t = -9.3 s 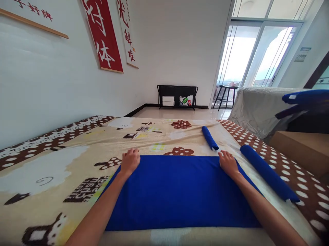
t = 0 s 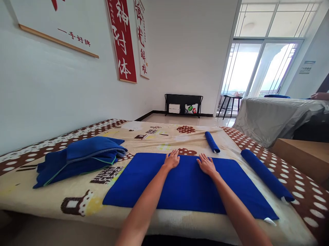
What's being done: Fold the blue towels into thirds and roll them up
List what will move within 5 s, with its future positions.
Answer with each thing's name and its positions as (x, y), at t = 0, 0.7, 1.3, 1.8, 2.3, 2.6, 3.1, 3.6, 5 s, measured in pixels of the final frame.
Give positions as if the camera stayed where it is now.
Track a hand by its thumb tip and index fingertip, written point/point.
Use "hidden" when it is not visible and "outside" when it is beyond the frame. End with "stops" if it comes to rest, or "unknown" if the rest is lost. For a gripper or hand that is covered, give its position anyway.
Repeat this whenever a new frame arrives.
blue towel: (188, 180) (188, 180) (188, 180) (188, 180) (188, 180) (188, 180) (188, 180) (188, 180) (209, 149)
left hand: (179, 157)/(179, 151) (147, 160)/(145, 156) (188, 186)/(189, 176) (121, 193)/(119, 183) (129, 197)/(123, 185) (181, 174)/(181, 163) (183, 156)/(181, 153) unknown
right hand: (198, 160)/(199, 155) (235, 170)/(237, 165) (201, 184)/(200, 174) (253, 205)/(252, 194) (236, 208)/(234, 191) (183, 216)/(179, 200) (191, 217)/(186, 206) (193, 210)/(187, 205) (263, 125)/(260, 119)

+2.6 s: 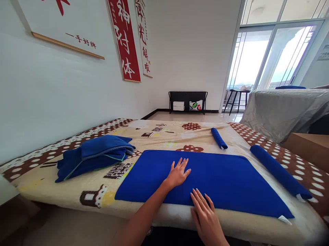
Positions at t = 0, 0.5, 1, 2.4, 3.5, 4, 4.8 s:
blue towel: (198, 177) (198, 177) (196, 176) (218, 145) (206, 143) (213, 147) (200, 131)
left hand: (189, 169)/(188, 159) (190, 153)/(188, 149) unknown
right hand: (193, 211)/(189, 195) (200, 212)/(195, 201) (203, 205)/(196, 200) (279, 117)/(275, 111) (260, 115)/(260, 111) (285, 113)/(283, 114) (249, 113)/(249, 115)

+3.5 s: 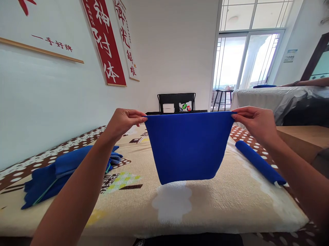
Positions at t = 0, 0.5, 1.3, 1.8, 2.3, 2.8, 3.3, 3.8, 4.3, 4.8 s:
blue towel: (188, 146) (192, 150) (183, 134) (181, 173) (182, 180) stops
left hand: (149, 120)/(147, 118) (141, 119)/(138, 120) (146, 120)/(142, 121) (150, 200)/(148, 203) (153, 216)/(149, 218) (180, 196)/(181, 183) (153, 209)/(159, 195) (178, 182)/(178, 171) (172, 173)/(174, 164) (166, 160)/(164, 156)
right hand: (232, 116)/(232, 112) (248, 114)/(249, 114) (223, 115)/(224, 116) (223, 196)/(221, 197) (222, 207)/(221, 208) (184, 196)/(181, 183) (212, 198)/(208, 187) (190, 181)/(187, 170) (184, 172)/(184, 163) (193, 159)/(196, 154)

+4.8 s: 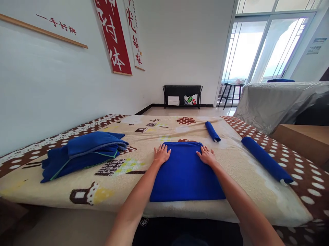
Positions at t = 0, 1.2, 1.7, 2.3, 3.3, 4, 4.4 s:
left hand: (171, 150)/(168, 146) (182, 149)/(181, 145) (172, 147)/(169, 142) (184, 161)/(186, 154) (157, 202)/(166, 192) (150, 199)/(156, 198) (153, 193)/(153, 194)
right hand: (197, 151)/(200, 146) (183, 150)/(184, 145) (195, 147)/(197, 142) (187, 160)/(185, 154) (223, 205)/(215, 193) (225, 198)/(222, 196) (223, 190)/(222, 192)

